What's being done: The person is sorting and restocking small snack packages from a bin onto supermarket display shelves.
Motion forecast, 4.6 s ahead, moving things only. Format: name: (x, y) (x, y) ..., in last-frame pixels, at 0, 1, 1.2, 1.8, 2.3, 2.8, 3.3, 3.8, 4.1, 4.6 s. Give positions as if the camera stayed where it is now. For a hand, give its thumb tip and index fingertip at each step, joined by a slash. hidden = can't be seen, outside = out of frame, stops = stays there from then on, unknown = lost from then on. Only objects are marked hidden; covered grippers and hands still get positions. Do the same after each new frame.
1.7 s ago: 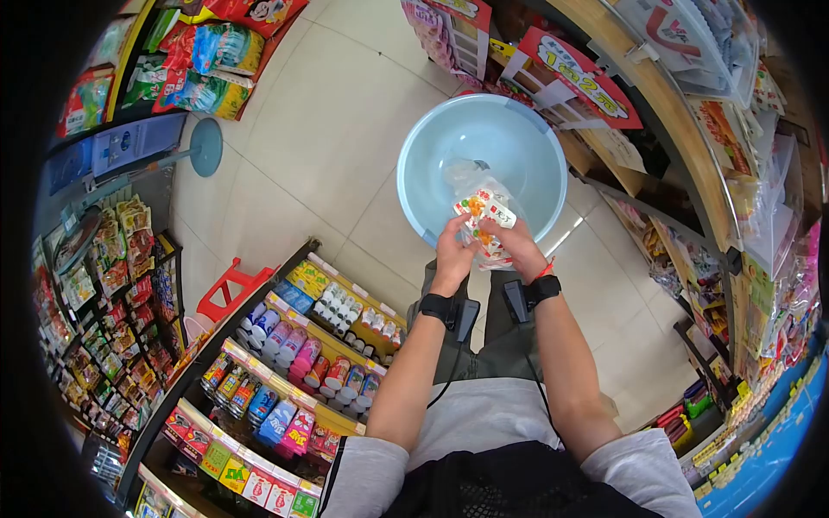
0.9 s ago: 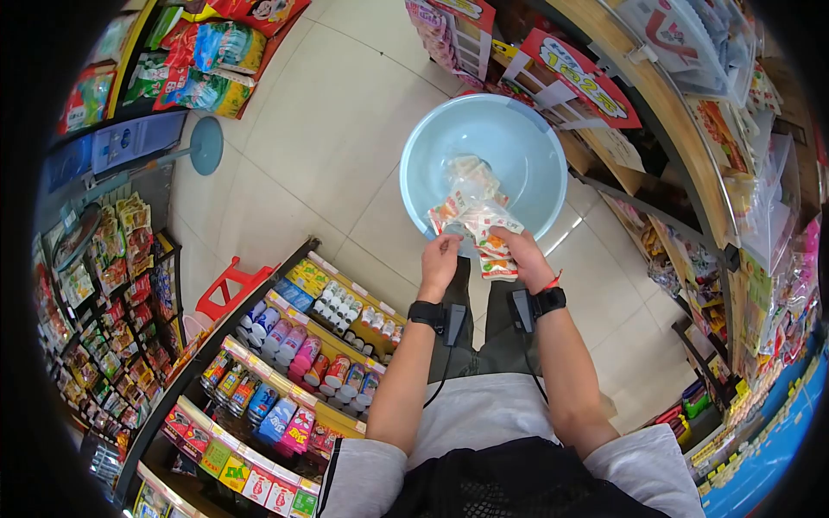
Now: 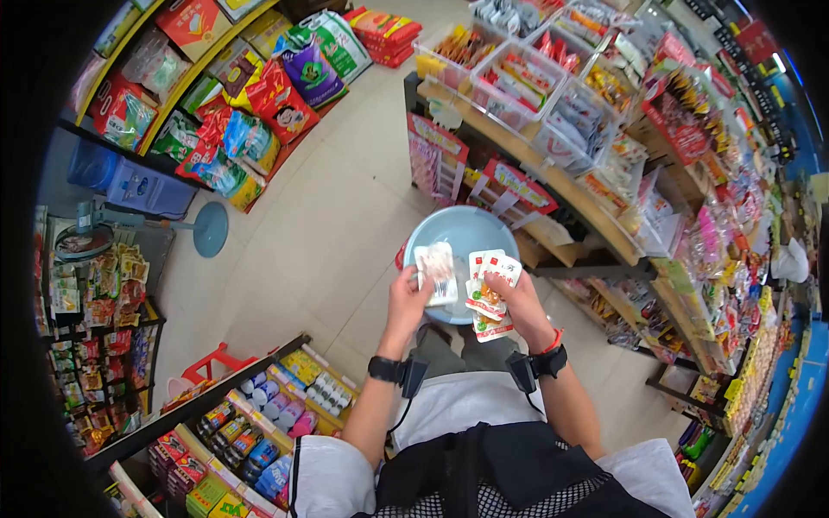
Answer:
bunch of white snack packets: (484, 287) (640, 248) (643, 245) (647, 228) (639, 208) (656, 170) (653, 162) (651, 157) (649, 160) (655, 164)
left hand: (433, 279)/(432, 268) (628, 264)/(610, 237) (634, 253)/(617, 228) (646, 238)/(627, 208) (626, 209)/(616, 187) (634, 182)/(639, 168) (648, 180)/(643, 147) (653, 181)/(634, 150) (642, 179)/(632, 154) (636, 189)/(636, 158)
right hand: (488, 272)/(482, 267) (654, 236)/(643, 229) (666, 241)/(657, 230) (657, 232)/(646, 218) (650, 214)/(639, 203) (667, 176)/(654, 167) (652, 165)/(640, 162) (651, 165)/(644, 155) (651, 175)/(648, 158) (660, 185)/(664, 151)

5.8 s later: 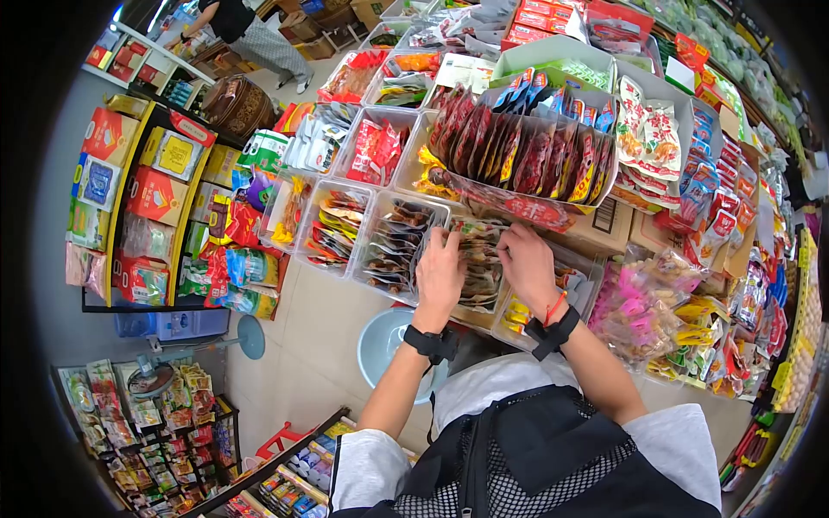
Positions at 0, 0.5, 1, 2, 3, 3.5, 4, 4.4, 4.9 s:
clear plastic bag: (409, 366) (409, 366) (409, 367) (411, 371) (407, 370) (426, 366) (425, 363) (432, 361) (407, 366)
bunch of white snack packets: hidden hidden hidden hidden hidden (429, 352) (424, 349) (435, 349) (404, 380)
left hand: (459, 262)/(461, 239) (466, 269)/(453, 233) (415, 324)/(414, 314) (418, 401)/(418, 396) (412, 363)/(406, 354) (428, 355)/(424, 350) (415, 349)/(420, 341) (435, 353)/(434, 344) (403, 379)/(400, 374)
right hand: (504, 254)/(506, 250) (508, 254)/(508, 249) (498, 308)/(498, 299) (424, 388)/(428, 369) (404, 389)/(404, 385) (409, 385)/(408, 382) (416, 384)/(417, 382) (419, 381)/(421, 381) (415, 367)/(415, 367)

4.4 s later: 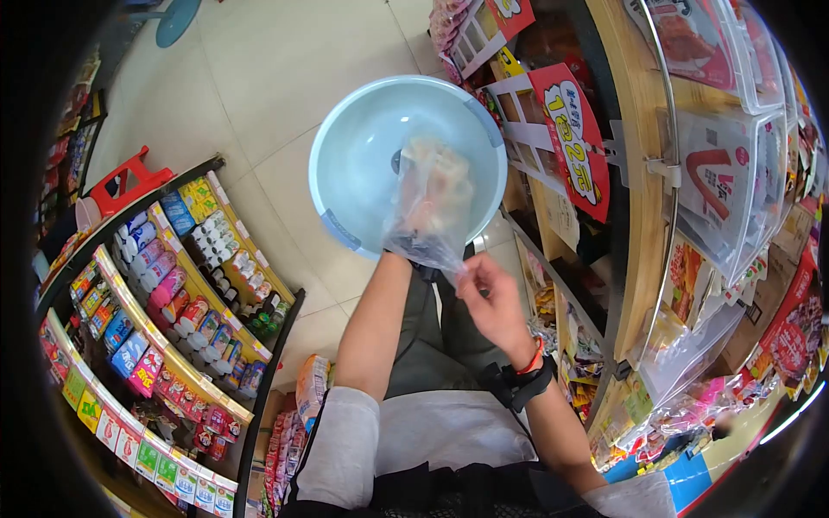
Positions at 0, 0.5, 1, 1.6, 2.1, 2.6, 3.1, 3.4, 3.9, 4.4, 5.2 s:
clear plastic bag: (429, 207) (416, 206) (413, 202) (419, 195) stops
bunch of white snack packets: (437, 188) (400, 229) (377, 275) (402, 505) outside (701, 493) (727, 431) (757, 399) (758, 409) (760, 408) (755, 391)
left hand: (433, 194)/(438, 180) (404, 229)/(399, 212) (370, 292)/(364, 278) (393, 507)/(382, 481) outside/(567, 496) (704, 467)/(710, 430) (729, 406)/(732, 376) (747, 390)/(754, 354) (748, 402)/(751, 364) (758, 405)/(762, 360) (744, 411)/(760, 369)
right hand: (460, 275)/(461, 276) (474, 247)/(471, 245) (452, 245)/(457, 239) outside/(499, 499) (665, 507)/(695, 478) (707, 504)/(712, 511) (729, 448)/(731, 452) (754, 417)/(758, 426) (751, 432)/(759, 436) (737, 434)/(756, 442) (751, 409)/(764, 370)

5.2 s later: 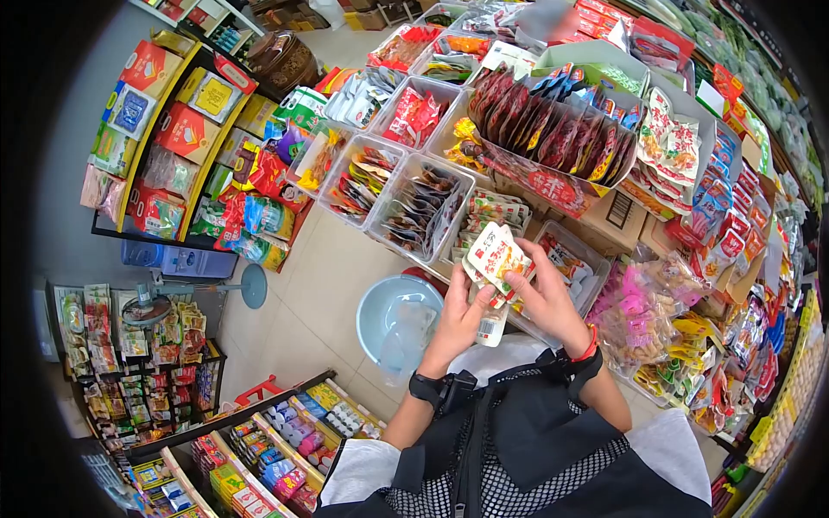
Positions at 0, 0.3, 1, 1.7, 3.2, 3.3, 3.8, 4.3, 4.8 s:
bunch of white snack packets: (496, 267) (498, 272) (495, 260) (478, 260) (490, 257) (489, 256) (492, 256) (487, 259) (485, 258)
left hand: (491, 286)/(480, 257) (489, 293)/(480, 268) (465, 295)/(465, 295) (490, 284)/(471, 255) (468, 257)/(480, 230) (468, 251)/(482, 228) (472, 247)/(488, 217) (467, 264)/(478, 226) (374, 317)/(374, 304)
right hand: (507, 276)/(517, 244) (514, 274)/(513, 252) (531, 261)/(516, 249) (485, 269)/(486, 251) (506, 255)/(508, 247) (507, 255)/(510, 246) (506, 253)/(512, 244) (504, 256)/(510, 247) (467, 299)/(468, 294)

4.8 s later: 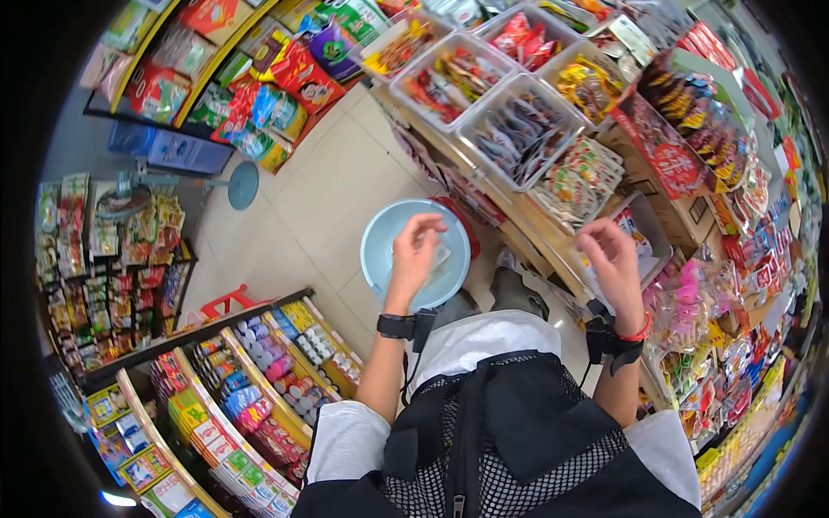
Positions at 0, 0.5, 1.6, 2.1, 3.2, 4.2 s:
clear plastic bag: (434, 263) (405, 269) (431, 272) (431, 270) (414, 267) (411, 271)
bunch of white snack packets: hidden (395, 252) (417, 244) (419, 239) (391, 286) (360, 295)
left hand: (435, 235)/(440, 220) (394, 303)/(397, 297) (416, 254)/(426, 243) (427, 251)/(429, 240) (391, 286)/(388, 287) (364, 297)/(359, 300)
right hand: (578, 240)/(577, 235) (418, 305)/(435, 272) (434, 296)/(433, 284) (434, 296)/(433, 284) (417, 277)/(418, 269) (398, 277)/(405, 262)

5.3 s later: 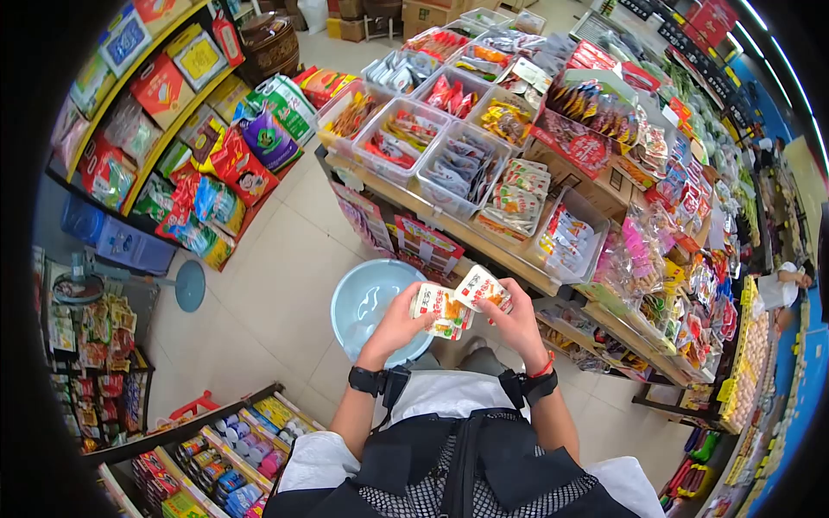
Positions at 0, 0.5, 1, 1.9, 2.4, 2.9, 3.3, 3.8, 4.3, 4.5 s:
bunch of white snack packets: (456, 304) (535, 306) (557, 325) (564, 308) (538, 295) (519, 286) (501, 283) (499, 279) (537, 210) (527, 205)
left hand: (438, 317)/(440, 291) (533, 310)/(531, 283) (561, 312)/(555, 309) (566, 332)/(556, 306) (555, 317)/(537, 289) (508, 305)/(503, 285) (495, 302)/(489, 276) (485, 292)/(486, 271) (510, 210)/(520, 195) (505, 199)/(514, 190)
right hand: (477, 304)/(485, 295) (551, 308)/(549, 304) (570, 316)/(561, 316) (584, 316)/(576, 309) (552, 303)/(545, 293) (522, 300)/(526, 268) (506, 287)/(510, 273) (507, 289)/(519, 270) (542, 224)/(551, 212) (532, 217)/(539, 209)

